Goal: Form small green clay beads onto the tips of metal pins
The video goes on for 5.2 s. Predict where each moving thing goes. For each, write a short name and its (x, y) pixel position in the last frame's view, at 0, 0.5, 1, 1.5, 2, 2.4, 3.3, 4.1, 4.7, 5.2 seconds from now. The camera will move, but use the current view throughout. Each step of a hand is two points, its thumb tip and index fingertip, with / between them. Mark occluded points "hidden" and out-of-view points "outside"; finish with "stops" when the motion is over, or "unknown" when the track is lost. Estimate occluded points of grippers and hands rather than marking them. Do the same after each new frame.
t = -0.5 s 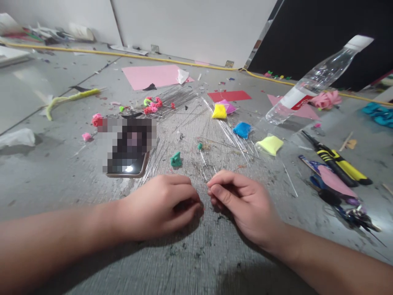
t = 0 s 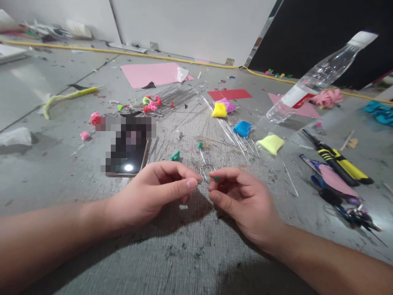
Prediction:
small green clay bead: hidden (209, 204) (207, 197) (202, 185) (201, 180) (202, 180) (200, 180) stops
left hand: (199, 187)/(197, 189) (210, 214)/(206, 209) (209, 207)/(213, 203) (204, 189)/(206, 192) (205, 184)/(205, 189) (203, 184)/(204, 189) (206, 184)/(199, 188) (204, 188)/(195, 191) (203, 184)/(198, 186) (202, 186)/(198, 188)
right hand: (205, 194)/(209, 179) (207, 206)/(212, 192) (207, 198)/(210, 194) (215, 202)/(206, 181) (215, 212)/(204, 176) (214, 214)/(203, 175) (212, 220)/(200, 176) (210, 224)/(198, 177) (201, 219)/(191, 171) (202, 217)/(192, 174)

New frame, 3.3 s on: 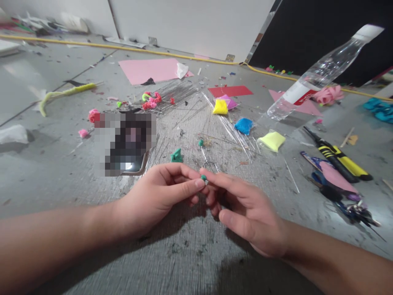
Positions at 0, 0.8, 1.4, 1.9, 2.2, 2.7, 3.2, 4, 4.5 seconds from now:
green clay lump: (177, 156) (177, 156) (177, 156) (177, 156) (177, 156) (177, 156) (177, 156) (185, 172) (191, 179)
small green clay bead: (203, 178) (201, 179) (199, 176) (200, 177) (203, 183) (204, 197) (202, 205) stops
left hand: (209, 181)/(202, 186) (207, 185)/(197, 189) (206, 181)/(201, 184) (205, 184)/(201, 185) (207, 190)/(203, 192) (201, 199)/(205, 201) (190, 189)/(203, 187) (181, 175)/(192, 168) (194, 182)/(198, 176)
right hand: (215, 217)/(203, 174) (213, 222)/(201, 174) (204, 217)/(193, 168) (204, 214)/(195, 172) (204, 211)/(199, 174) (221, 186)/(221, 174) (223, 184)/(222, 176) (224, 181)/(228, 201) (213, 185)/(214, 193)

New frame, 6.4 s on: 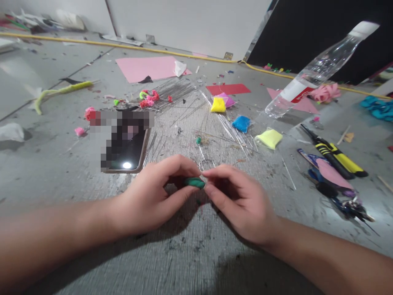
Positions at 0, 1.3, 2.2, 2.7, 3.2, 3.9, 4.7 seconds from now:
green clay lump: (195, 183) (196, 187) (186, 170) (180, 177) hidden hidden (174, 158)
left hand: (191, 185)/(197, 182) (198, 192)/(200, 189) (187, 174)/(194, 166) (187, 180)/(193, 181) (187, 185)/(199, 190) (185, 178)/(189, 183) (189, 180)/(191, 187)
right hand: (206, 188)/(201, 179) (209, 189)/(208, 195) (218, 176)/(215, 191) (205, 185)/(208, 192) (206, 185)/(202, 185) (202, 187)/(206, 193) (205, 181)/(206, 183)

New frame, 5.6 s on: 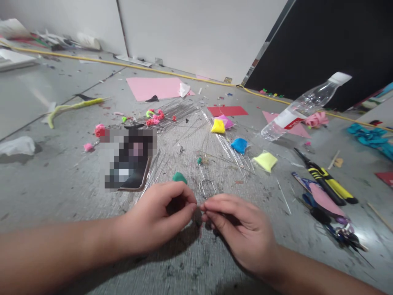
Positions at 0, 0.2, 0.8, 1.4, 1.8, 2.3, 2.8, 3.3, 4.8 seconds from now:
left hand: (194, 204)/(194, 214) (195, 206)/(196, 214) (202, 220)/(196, 236) (206, 226)/(195, 236) (205, 229)/(194, 240) (203, 236)/(195, 246) (201, 237)/(191, 246) (192, 237)/(181, 240) (195, 223)/(198, 232)
right hand: (210, 211)/(200, 211) (207, 215)/(203, 215) (212, 231)/(202, 229) (211, 232)/(194, 230) (211, 234)/(196, 234) (211, 238)/(197, 242) (206, 241)/(197, 242) (200, 236)/(199, 238) (212, 207)/(203, 208)

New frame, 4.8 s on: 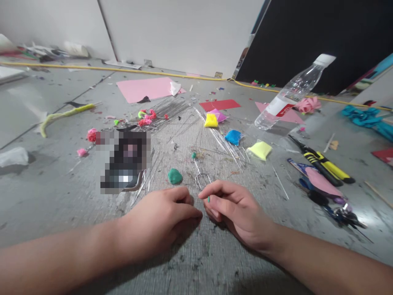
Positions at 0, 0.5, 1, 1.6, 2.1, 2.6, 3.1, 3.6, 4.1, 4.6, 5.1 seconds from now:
small green clay bead: hidden hidden (196, 198) (194, 197) (197, 205) (199, 211) (200, 213) (200, 215) (201, 212) stops
tiny green clay flake: (209, 198) (215, 194) (214, 200) (209, 211) (206, 212) (205, 215) (205, 215) hidden hidden hidden hidden
left hand: (192, 217)/(195, 226) (195, 206)/(199, 213) (194, 202)/(196, 200) (195, 203)/(199, 198) (198, 211)/(199, 206) (201, 218)/(200, 215) (201, 221)/(202, 217) (202, 223)/(201, 218) (203, 220)/(203, 217) (203, 217)/(206, 217) (203, 216)/(207, 216)
right hand: (206, 198)/(198, 200) (211, 193)/(204, 198) (211, 199)/(205, 199) (207, 211)/(205, 214) (208, 213)/(203, 214) (209, 217)/(202, 217) (208, 215)/(202, 217) (206, 216)/(202, 220) (207, 213)/(204, 217) (207, 214)/(205, 218) (208, 215)/(206, 221)

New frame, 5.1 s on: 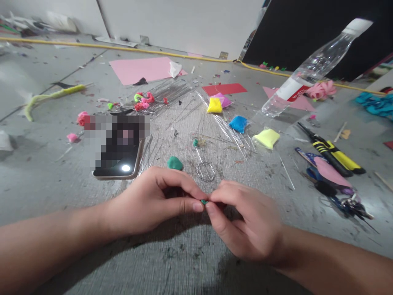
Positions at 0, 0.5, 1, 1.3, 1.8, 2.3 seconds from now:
small green clay bead: (204, 202) (204, 203) (204, 208) (203, 209) (201, 211) (201, 213)
left hand: (203, 206)/(208, 207) (202, 206)/(207, 206) (201, 212)/(207, 214) (201, 214)/(208, 217) (200, 218)/(214, 219) (202, 219)/(213, 223)
right hand: (209, 205)/(207, 211) (208, 210)/(207, 214) (205, 214)/(209, 221) (203, 215)/(209, 221) (196, 218)/(208, 213) (205, 217)/(208, 200)

